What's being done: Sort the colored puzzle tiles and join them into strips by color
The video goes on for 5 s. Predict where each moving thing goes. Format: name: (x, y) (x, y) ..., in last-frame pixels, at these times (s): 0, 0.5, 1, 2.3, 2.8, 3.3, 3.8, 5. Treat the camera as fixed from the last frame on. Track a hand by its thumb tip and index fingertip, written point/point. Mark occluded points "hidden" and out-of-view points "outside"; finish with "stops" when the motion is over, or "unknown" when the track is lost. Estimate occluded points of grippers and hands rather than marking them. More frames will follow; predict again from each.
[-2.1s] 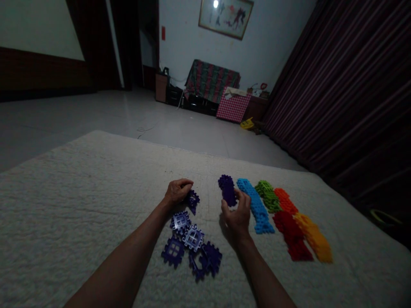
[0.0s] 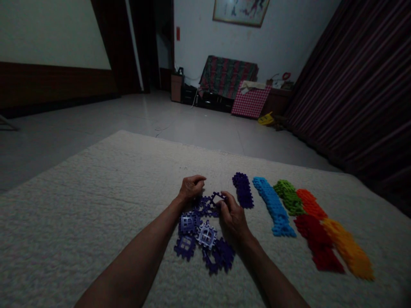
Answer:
purple square tile with arched opening: (218, 201) (221, 205) (220, 206) (232, 201) (249, 206) (248, 205) hidden hidden
left hand: (202, 183)/(206, 179) (202, 183)/(206, 180) (202, 183)/(206, 180) (203, 183)/(206, 181) (204, 183)/(206, 181) (203, 182)/(204, 178) (204, 198)/(207, 196) (213, 248)/(214, 222)
right hand: (222, 202)/(219, 194) (219, 204)/(223, 193) (217, 207)/(220, 196) (231, 206)/(236, 191) (244, 206)/(254, 195) (244, 205)/(252, 193) (243, 212)/(238, 203) (225, 260)/(224, 245)

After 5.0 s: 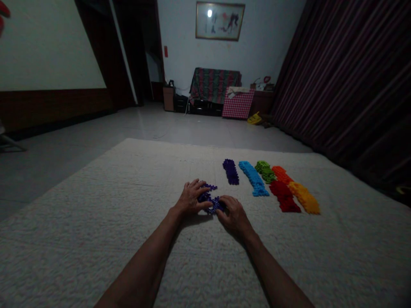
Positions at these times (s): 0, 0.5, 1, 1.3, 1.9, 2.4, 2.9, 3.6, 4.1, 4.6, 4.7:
solid purple square tile: (220, 204) (221, 201) (227, 202) (226, 202) (235, 181) (235, 181) hidden hidden hidden hidden hidden
purple square tile: hidden hidden hidden hidden hidden hidden hidden (206, 195) (206, 193) (223, 188) (222, 190)
left hand: (210, 205)/(210, 190) (206, 199)/(207, 189) (206, 199)/(207, 190) (206, 199)/(207, 190) (206, 199)/(207, 190) (206, 199)/(207, 190) (187, 181)/(191, 179) (186, 184)/(191, 179) stops
right hand: (219, 210)/(218, 202) (224, 201)/(221, 200) (233, 193)/(233, 190) (221, 201)/(230, 193) (230, 183)/(236, 175) (232, 182)/(237, 174) (224, 185)/(220, 180) (203, 200)/(201, 190) (211, 188)/(205, 186) (221, 189)/(221, 183) (219, 192)/(221, 185)

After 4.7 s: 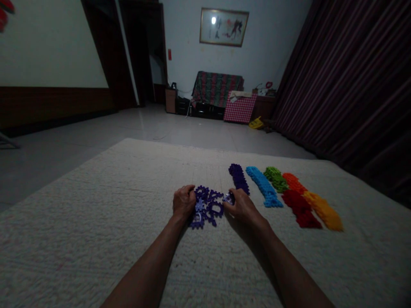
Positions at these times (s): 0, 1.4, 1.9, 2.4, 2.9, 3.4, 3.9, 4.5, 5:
purple square tile: (229, 199) (246, 191) (245, 191) hidden hidden hidden hidden hidden hidden
purple square tile with arched opening: (216, 209) (216, 209) (216, 209) (215, 207) (219, 206) (227, 203) (226, 204) (248, 196) hidden
right hand: (226, 201)/(228, 193) (241, 192)/(247, 183) (241, 192)/(247, 182) (222, 214)/(219, 201) (223, 209)/(217, 203) (229, 201)/(230, 190) (224, 208)/(226, 194) (243, 196)/(251, 186) (233, 199)/(230, 191)

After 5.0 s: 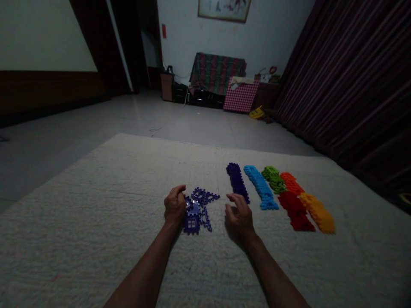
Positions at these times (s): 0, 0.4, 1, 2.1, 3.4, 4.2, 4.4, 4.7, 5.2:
purple square tile with arched opening: hidden hidden (202, 198) (217, 211) (245, 203) hidden hidden hidden hidden
purple four-pane window tile: (192, 224) (192, 224) (192, 224) (192, 224) (192, 224) (192, 224) (192, 224) (195, 231) (202, 227)
left hand: (180, 194)/(186, 188) (193, 196)/(195, 189) (193, 197)/(195, 188) (192, 197)/(195, 190) (192, 196)/(195, 190) (179, 198)/(185, 189) (180, 208)/(185, 198) (184, 219)/(189, 207) (182, 220)/(187, 206)
right hand: (229, 204)/(227, 196) (206, 223)/(204, 207) (201, 204)/(201, 195) (222, 219)/(219, 201) (239, 201)/(249, 192) (238, 210)/(235, 200) (221, 224)/(217, 213) (194, 237)/(200, 213) (198, 233)/(202, 214)

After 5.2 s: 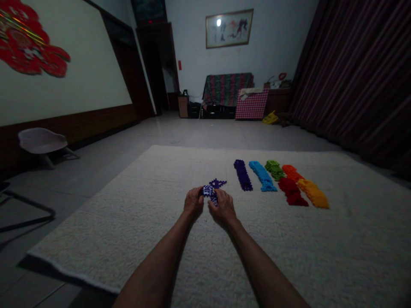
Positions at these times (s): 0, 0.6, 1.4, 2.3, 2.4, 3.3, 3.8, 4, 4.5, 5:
purple four-pane window tile: (214, 198) (217, 198) (221, 192) (230, 193) (229, 194) (247, 188) hidden hidden hidden hidden
purple four-pane window tile: (207, 191) (208, 191) (209, 188) (209, 188) (209, 188) (209, 189) (215, 188) stops
left hand: (201, 196)/(204, 187) (201, 196)/(204, 186) (203, 192)/(209, 184) (202, 193)/(208, 184) (203, 193)/(208, 184) (202, 193)/(209, 184) (205, 192)/(211, 186) (208, 191)/(212, 188) (211, 189)/(214, 182) (211, 185)/(210, 180)
right hand: (211, 201)/(214, 190) (216, 202)/(219, 188) (222, 196)/(223, 186) (227, 190)/(235, 182) (226, 192)/(234, 184) (244, 189)/(251, 181) (222, 193)/(220, 184) (219, 197)/(217, 187) (221, 191)/(221, 183) (220, 190)/(219, 185)

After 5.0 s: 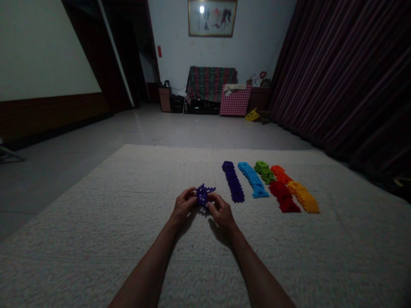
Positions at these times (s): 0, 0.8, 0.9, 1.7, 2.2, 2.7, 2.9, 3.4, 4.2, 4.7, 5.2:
purple four-pane window tile: (202, 198) (204, 200) (205, 200) (240, 199) hidden hidden hidden hidden hidden hidden hidden
solid purple square tile: hidden hidden hidden (196, 200) (199, 200) (203, 198) (205, 202) (205, 199) (209, 201) (240, 202) (240, 202)
left hand: (198, 198)/(196, 189) (202, 200)/(200, 191) (203, 200)/(200, 190) (185, 192)/(183, 186) (196, 203)/(197, 191) (201, 202)/(199, 186) (203, 202)/(202, 188) (202, 199)/(201, 191) (205, 201)/(204, 192) (196, 194)/(193, 189) (195, 194)/(193, 189)
right hand: (209, 203)/(207, 197) (203, 207)/(206, 193) (203, 207)/(206, 193) (237, 200)/(244, 190) (209, 209)/(209, 197) (212, 203)/(210, 195) (211, 200)/(211, 193) (210, 200)/(211, 194) (213, 202)/(213, 192) (235, 202)/(245, 195) (236, 200)/(247, 195)

